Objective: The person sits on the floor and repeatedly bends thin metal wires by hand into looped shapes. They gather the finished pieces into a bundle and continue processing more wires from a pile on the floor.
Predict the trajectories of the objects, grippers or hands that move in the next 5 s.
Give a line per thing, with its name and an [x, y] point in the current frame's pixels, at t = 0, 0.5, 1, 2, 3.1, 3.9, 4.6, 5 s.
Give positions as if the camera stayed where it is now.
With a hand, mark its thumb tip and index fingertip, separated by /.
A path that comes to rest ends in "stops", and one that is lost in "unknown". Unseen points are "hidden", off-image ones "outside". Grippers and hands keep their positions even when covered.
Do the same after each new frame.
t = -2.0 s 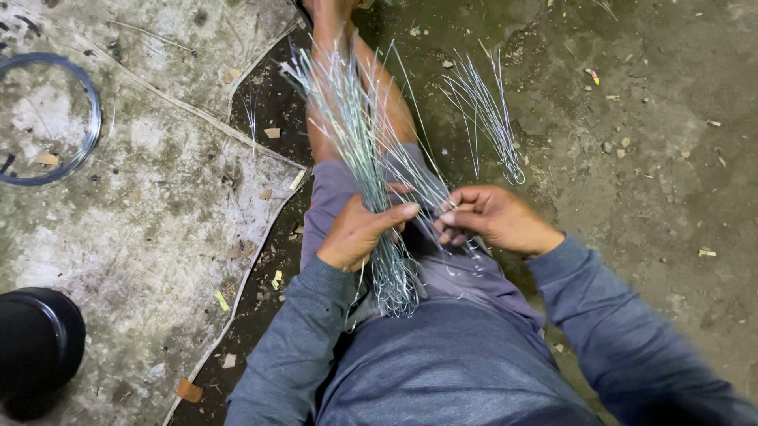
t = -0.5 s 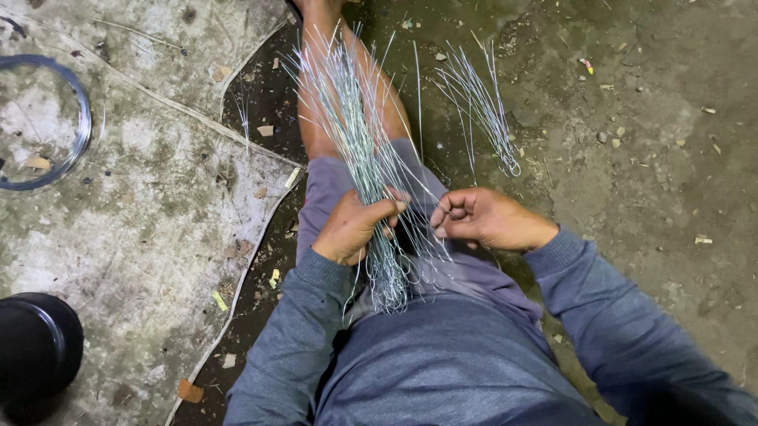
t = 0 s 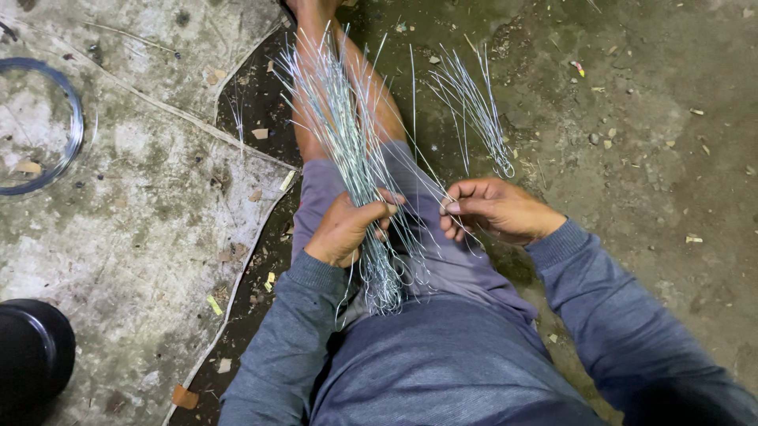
large bundle of looped wires: [362, 183] [364, 185] [365, 188] [365, 181] [365, 181] [280, 143] [321, 158] [342, 153]
small bunch of looped wires: [429, 178] [430, 169] [438, 176] [427, 159] [426, 169] [578, 114] [483, 111] hidden
left hand: [391, 207]/[399, 202] [392, 209]/[400, 203] [395, 209]/[404, 205] [399, 198]/[394, 206] [399, 198]/[394, 203] [318, 143]/[316, 151] [356, 170]/[353, 173] [385, 173]/[383, 174]
right hand: [454, 205]/[445, 213] [443, 211]/[436, 214] [443, 212]/[445, 216] [446, 195]/[439, 210] [444, 209]/[434, 218] [507, 151]/[497, 158] [503, 162]/[508, 146] [443, 157]/[428, 155]

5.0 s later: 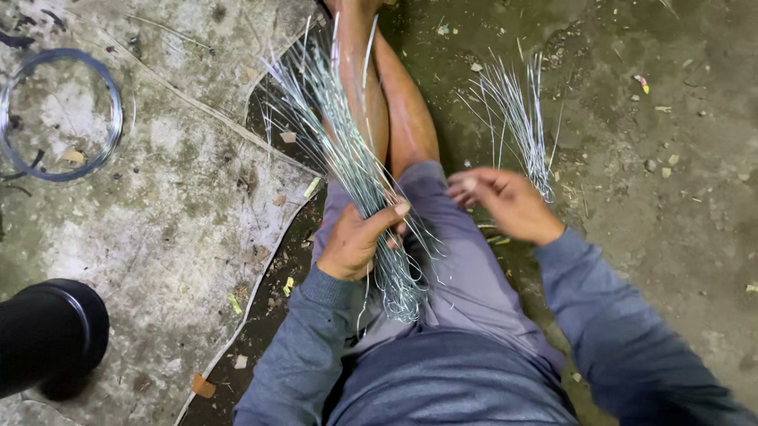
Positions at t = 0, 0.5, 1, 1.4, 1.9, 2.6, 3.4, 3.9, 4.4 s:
large bundle of looped wires: [361, 183] [350, 209] [351, 214] [358, 217] [228, 187] [276, 189] [326, 194] [355, 198] [365, 218]
small bunch of looped wires: hidden [392, 226] [403, 229] [398, 217] [402, 178] [579, 153] [531, 126] hidden hidden
left hand: [404, 208]/[402, 207] [385, 223]/[388, 215] [392, 234]/[394, 218] [405, 245]/[403, 231] [246, 163]/[257, 184] [315, 185]/[318, 189] [364, 196]/[360, 201] [394, 204]/[384, 176] [389, 250]/[397, 209]
right hand: [472, 185]/[456, 180] [430, 265]/[423, 273] [427, 267]/[422, 273] [412, 274]/[398, 266] [455, 260]/[448, 266] [486, 215]/[477, 217] [545, 171]/[561, 158] [418, 260]/[408, 233] [406, 273]/[415, 267]

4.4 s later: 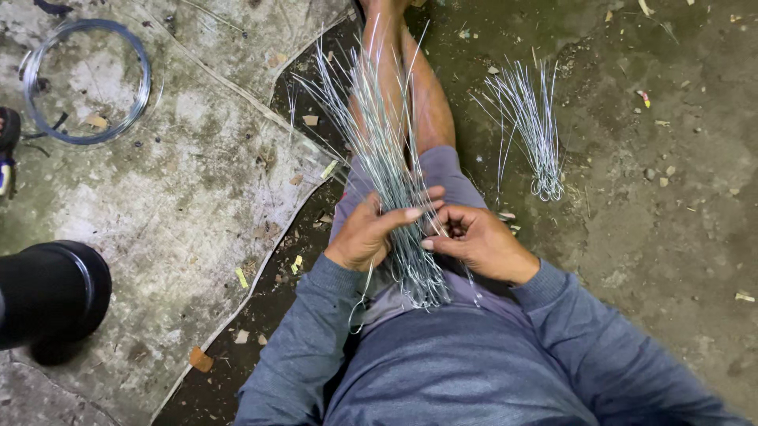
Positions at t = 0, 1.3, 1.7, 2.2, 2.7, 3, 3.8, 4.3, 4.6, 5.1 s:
large bundle of looped wires: [392, 187] [381, 203] [400, 186] [391, 185] [394, 184] [387, 186] [400, 191] [402, 188] [403, 189] [368, 169]
small bunch of looped wires: hidden [432, 200] hidden hidden hidden [454, 179] [460, 166] [459, 168] [463, 169] [435, 160]
left hand: [414, 217]/[422, 182] [405, 228]/[415, 188] [416, 202]/[425, 191] [426, 198]/[413, 180] [426, 202]/[409, 174] [415, 207]/[403, 177] [426, 204]/[417, 170] [426, 206]/[422, 182] [429, 205]/[427, 179] [399, 176]/[393, 157]
right hand: [425, 244]/[433, 240] [469, 240]/[459, 248] [421, 242]/[411, 229] [418, 239]/[407, 219] [438, 234]/[440, 235] [481, 214]/[465, 212] [472, 225]/[460, 229] [474, 215]/[466, 218] [472, 207]/[461, 214] [467, 213]/[458, 224]

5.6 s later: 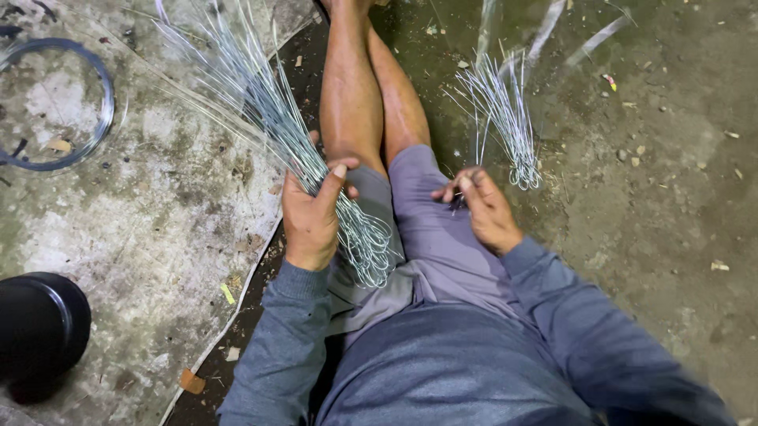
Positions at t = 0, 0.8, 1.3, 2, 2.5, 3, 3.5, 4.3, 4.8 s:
large bundle of looped wires: [302, 163] [333, 164] [346, 163] [358, 186] [359, 187] [362, 187] [289, 177] [325, 172] [337, 168]
small bunch of looped wires: hidden hidden hidden [399, 171] [406, 177] [405, 181] [398, 182] [506, 126] [512, 102]
left hand: [340, 166]/[317, 136] [367, 174]/[350, 152] [374, 169]/[354, 143] [388, 204]/[380, 184] [389, 209]/[378, 188] [391, 212]/[383, 194] [317, 172]/[300, 155] [354, 175]/[333, 150] [369, 177]/[349, 152]
right hand: [463, 177]/[456, 182] [518, 148]/[522, 150] [486, 143]/[493, 132] [427, 216]/[416, 218] [440, 204]/[416, 206] [422, 220]/[407, 220] [441, 223]/[433, 239] [489, 169]/[472, 168] [520, 155]/[523, 153]

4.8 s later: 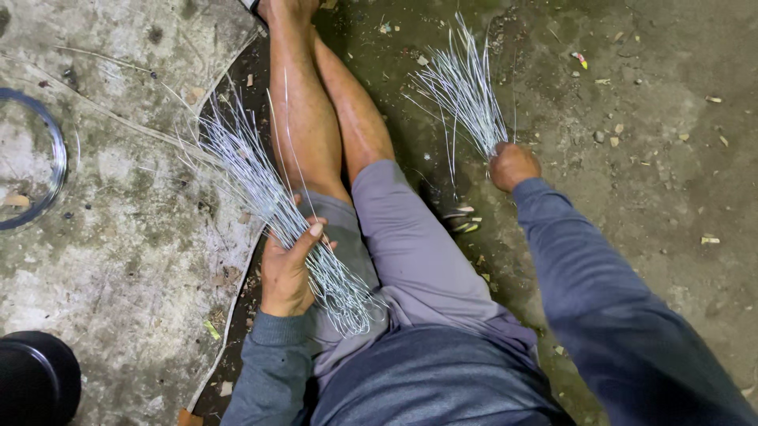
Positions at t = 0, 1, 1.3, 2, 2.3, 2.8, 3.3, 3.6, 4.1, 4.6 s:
large bundle of looped wires: [284, 222] [306, 249] [303, 255] [302, 256] [299, 259] [297, 256] [303, 254] [305, 253] [320, 252] [289, 238]
small bunch of looped wires: hidden hidden [350, 248] [357, 248] [367, 238] [375, 237] [370, 237] [367, 243] [361, 241] [355, 218]
left hand: [318, 229]/[298, 201] [344, 265]/[331, 228] [334, 270]/[327, 233] [330, 268]/[328, 222] [324, 267]/[325, 226] [313, 272]/[323, 221] [323, 271]/[330, 219] [329, 270]/[331, 222] [359, 268]/[358, 254] [313, 245]/[317, 231]
right hand: [494, 162]/[497, 158] [361, 293]/[365, 277] [379, 272]/[364, 266] [393, 276]/[375, 258] [399, 254]/[382, 249] [408, 253]/[390, 249] [392, 281]/[386, 268] [383, 291]/[383, 281] [382, 285]/[372, 275] [382, 257]/[390, 264]

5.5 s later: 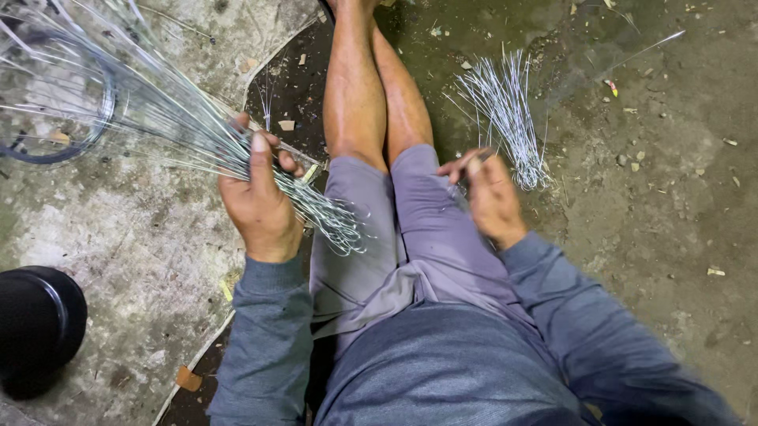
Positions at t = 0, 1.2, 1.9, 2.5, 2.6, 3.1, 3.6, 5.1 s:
large bundle of looped wires: [225, 148] [353, 175] [388, 201] [380, 205] [381, 204] [382, 207] [374, 202] [316, 191]
small bunch of looped wires: hidden hidden [419, 180] [426, 196] [416, 215] [411, 224] [412, 207] [490, 137]
left hand: [257, 141]/[245, 116] [377, 172]/[378, 163] [414, 228]/[411, 182] [409, 240]/[412, 189] [408, 244]/[415, 190] [404, 248]/[420, 199] [400, 223]/[404, 200] [350, 218]/[356, 189]
right hand: [471, 165]/[459, 167] [492, 153]/[497, 142] [437, 232]/[435, 235] [451, 230]/[437, 232] [439, 249]/[429, 251] [428, 257]/[423, 259] [440, 242]/[430, 241] [463, 206]/[447, 202]

